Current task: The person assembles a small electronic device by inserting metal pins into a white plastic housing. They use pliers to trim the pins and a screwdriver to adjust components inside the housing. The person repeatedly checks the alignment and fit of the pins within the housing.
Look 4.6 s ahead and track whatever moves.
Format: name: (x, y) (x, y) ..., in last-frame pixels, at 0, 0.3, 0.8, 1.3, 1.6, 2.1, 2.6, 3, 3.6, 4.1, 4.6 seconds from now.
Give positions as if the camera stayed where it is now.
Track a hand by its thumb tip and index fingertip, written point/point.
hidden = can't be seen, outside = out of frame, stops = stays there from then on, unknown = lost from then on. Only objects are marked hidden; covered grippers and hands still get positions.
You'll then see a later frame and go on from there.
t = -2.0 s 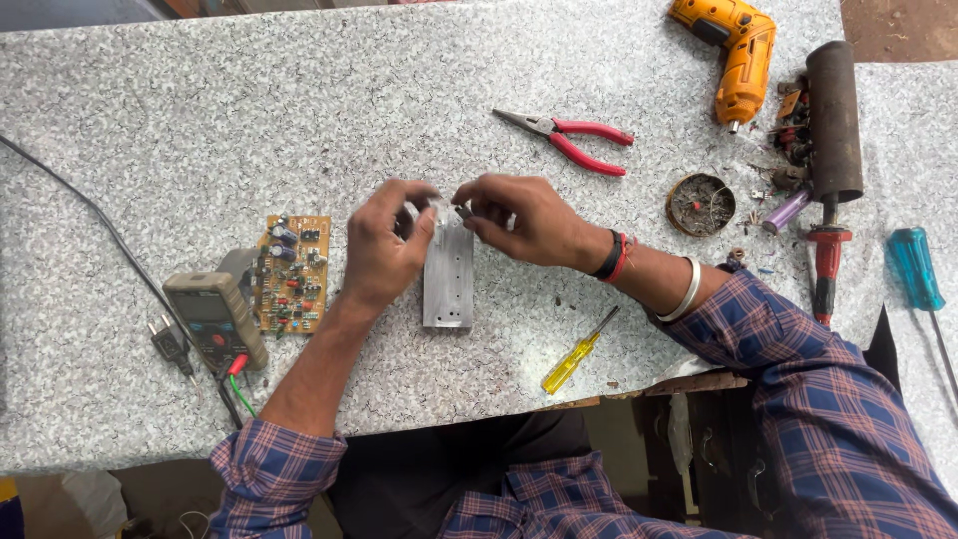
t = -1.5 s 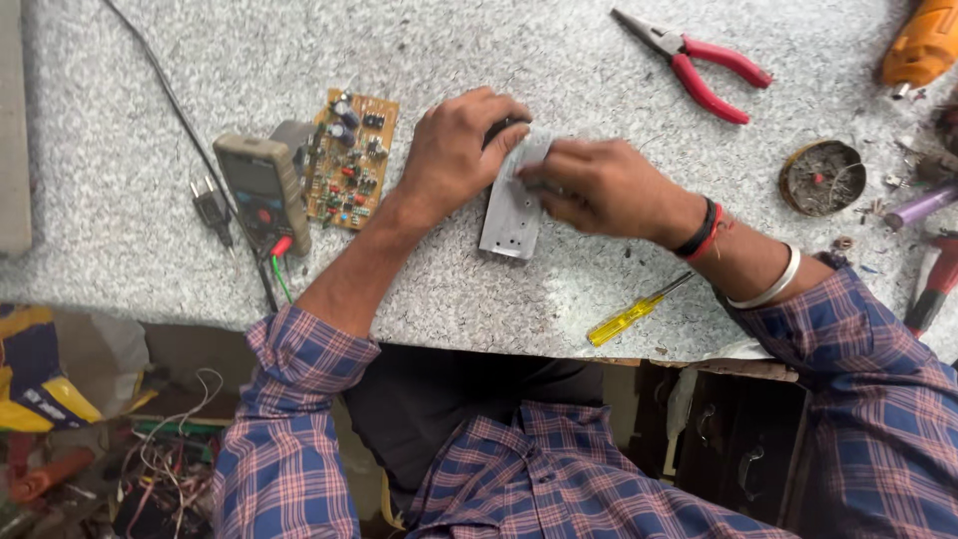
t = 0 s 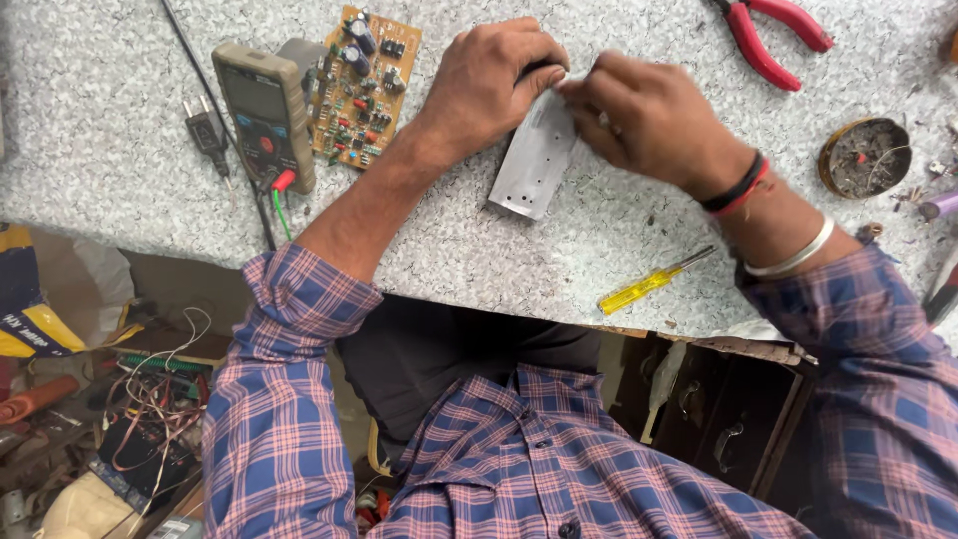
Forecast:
silver aluminium heat sink with holes: (539, 150) (537, 150) (531, 145) (524, 151) (527, 149) (525, 149) (523, 148) (514, 154) (521, 149) (530, 147) (529, 153)
left hand: (568, 67)/(565, 60) (563, 67)/(563, 61) (548, 69)/(552, 60) (547, 71)/(546, 62) (548, 72)/(548, 62) (543, 69)/(542, 61) (533, 69)/(535, 61) (530, 73)/(531, 61) (539, 71)/(536, 62) (543, 67)/(543, 62) (544, 75)/(546, 65)
right hand: (545, 143)/(552, 130) (553, 151)/(546, 130) (539, 165)/(537, 147) (535, 159)/(530, 137) (537, 154)/(536, 133) (532, 149)/(531, 120) (519, 171)/(520, 158) (517, 156)/(513, 130) (530, 145)/(529, 128) (534, 140)/(546, 133) (544, 134)/(548, 121)

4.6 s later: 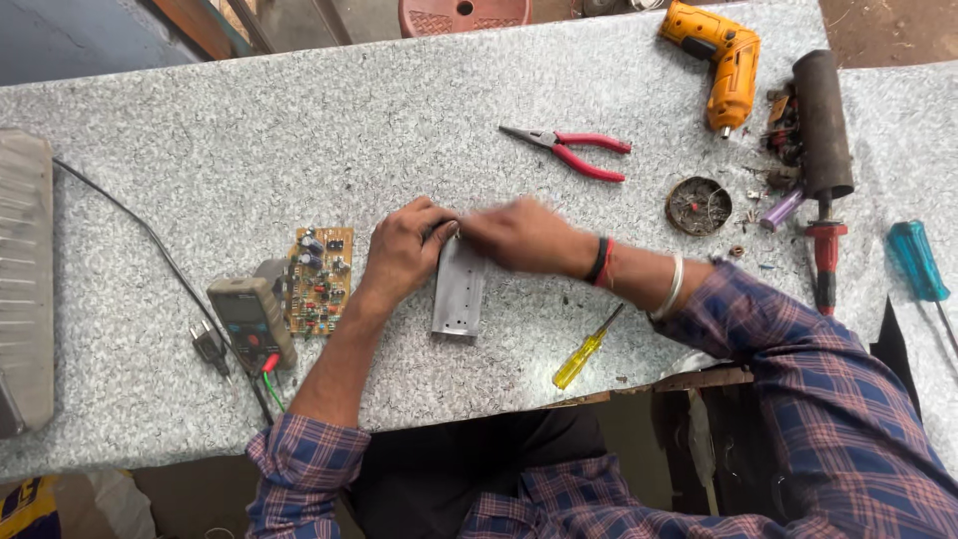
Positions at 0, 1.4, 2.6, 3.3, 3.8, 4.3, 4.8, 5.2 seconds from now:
silver aluminium heat sink with holes: (461, 283) (454, 222) (432, 261) (439, 252) (431, 192) (456, 230) (471, 251) (466, 257)
left hand: (455, 226)/(456, 219) (414, 188)/(411, 187) (433, 213)/(431, 187) (416, 194)/(433, 187) (408, 203)/(373, 156) (439, 218)/(418, 224) (488, 271)/(466, 208) (473, 251)/(457, 200)
right hand: (472, 265)/(471, 255) (484, 184)/(489, 175) (471, 205)/(466, 171) (476, 214)/(461, 198) (480, 203)/(470, 184) (478, 193)/(473, 171) (478, 198)/(471, 176) (480, 198)/(471, 178)

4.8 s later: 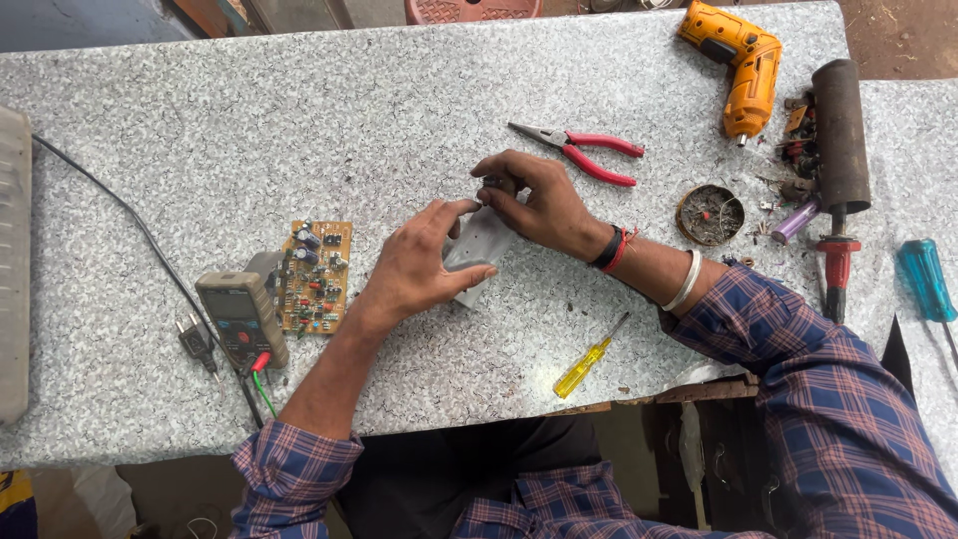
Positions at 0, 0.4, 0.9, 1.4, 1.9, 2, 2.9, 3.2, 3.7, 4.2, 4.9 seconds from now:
silver aluminium heat sink with holes: (474, 252) (470, 258) (470, 258) (470, 258) (470, 258) (470, 258) (470, 258) (459, 269) stops
small dark piece of sandpaper: (495, 184) (491, 187) (489, 195) (481, 214) (473, 216) (466, 213) (479, 208) hidden hidden hidden hidden
left hand: (491, 272)/(471, 206) (476, 252)/(462, 198) (487, 266)/(465, 196) (471, 239)/(463, 213) (462, 228)/(456, 218) (456, 224)/(452, 218) (474, 247)/(461, 204) (450, 228)/(456, 203) (465, 236)/(467, 203) stops
right hand: (484, 196)/(478, 173) (486, 197)/(477, 176) (490, 205)/(476, 188) (483, 223)/(472, 195) (476, 228)/(464, 200) (478, 235)/(463, 204) (488, 218)/(476, 200) (481, 256)/(465, 244) (482, 271)/(467, 269) (478, 262)/(476, 254) (475, 278)/(473, 271)

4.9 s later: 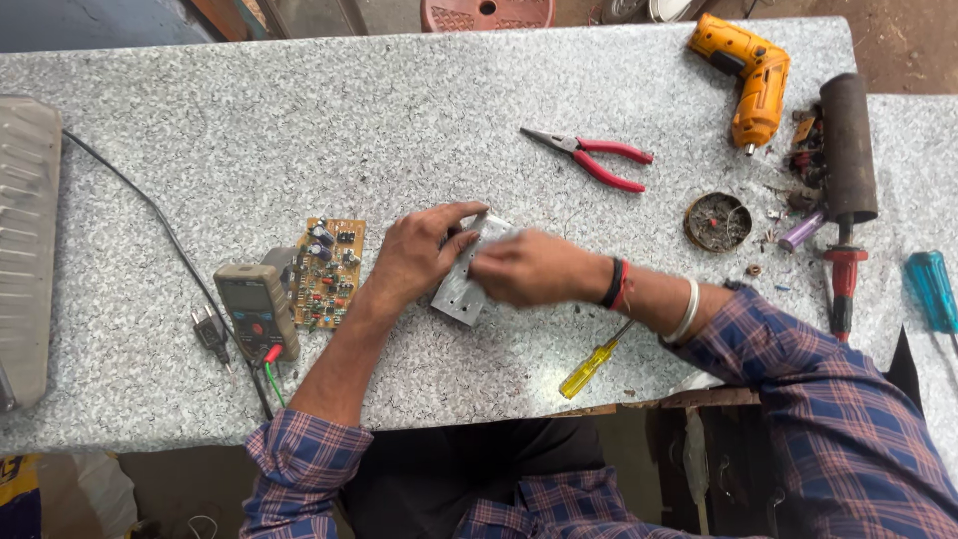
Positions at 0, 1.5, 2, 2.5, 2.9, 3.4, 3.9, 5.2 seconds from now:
silver aluminium heat sink with holes: (473, 269) (466, 251) (465, 261) (467, 263) stops
left hand: (475, 236)/(484, 207) (459, 218)/(469, 189) (473, 225)/(471, 199) stops
right hand: (484, 281)/(482, 273) (487, 267)/(490, 257) (481, 297)/(477, 291) (481, 271)/(477, 264) (478, 275)/(480, 262) (478, 261)/(477, 246) (474, 271)/(477, 262) (481, 258)/(483, 247)

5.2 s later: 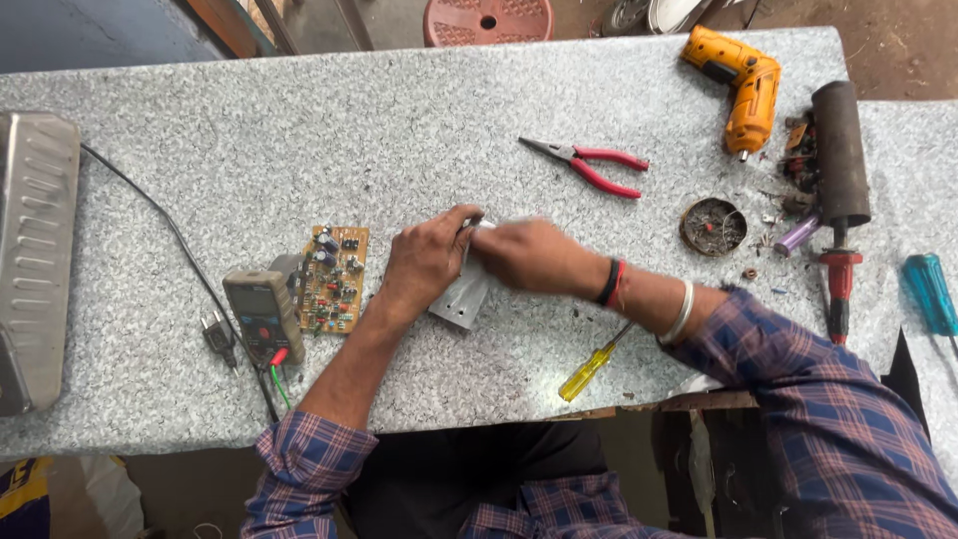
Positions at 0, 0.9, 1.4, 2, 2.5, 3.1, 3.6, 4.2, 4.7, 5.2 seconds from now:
right hand: (483, 264)/(484, 253) (478, 269)/(481, 263) (486, 268)/(485, 262) (490, 265)/(485, 253) (484, 275)/(479, 268) (487, 276)/(477, 272) (485, 267)/(485, 258) (485, 277)/(488, 270) stops

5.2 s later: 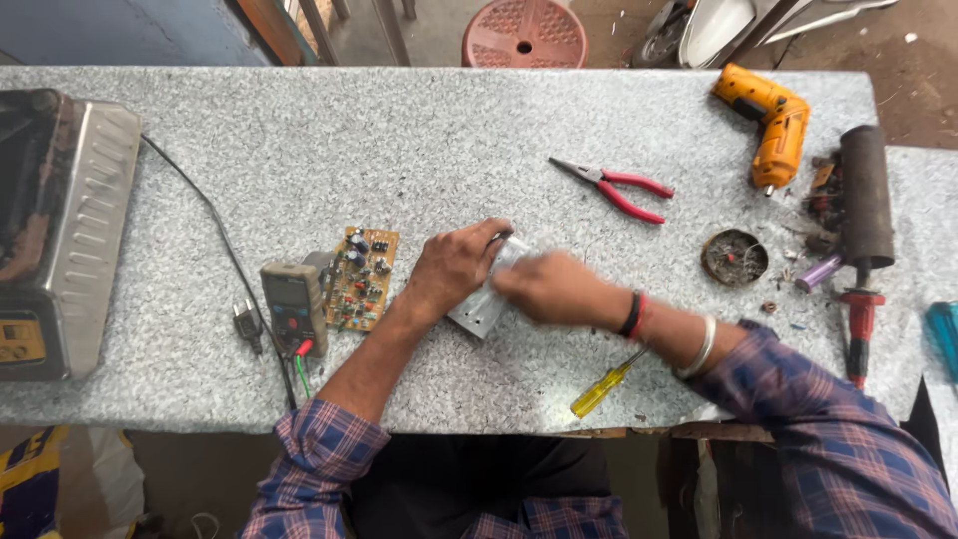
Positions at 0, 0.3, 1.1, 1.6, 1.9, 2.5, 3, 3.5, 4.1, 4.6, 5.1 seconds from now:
right hand: (508, 283)/(514, 284) (503, 286)/(515, 287) (514, 271)/(519, 267) (506, 277)/(517, 280) (510, 280)/(516, 278) (504, 287)/(508, 279) (503, 289)/(510, 279) (499, 295)/(510, 289) (509, 286)/(511, 279) (508, 277)/(504, 267) (510, 289)/(506, 283)

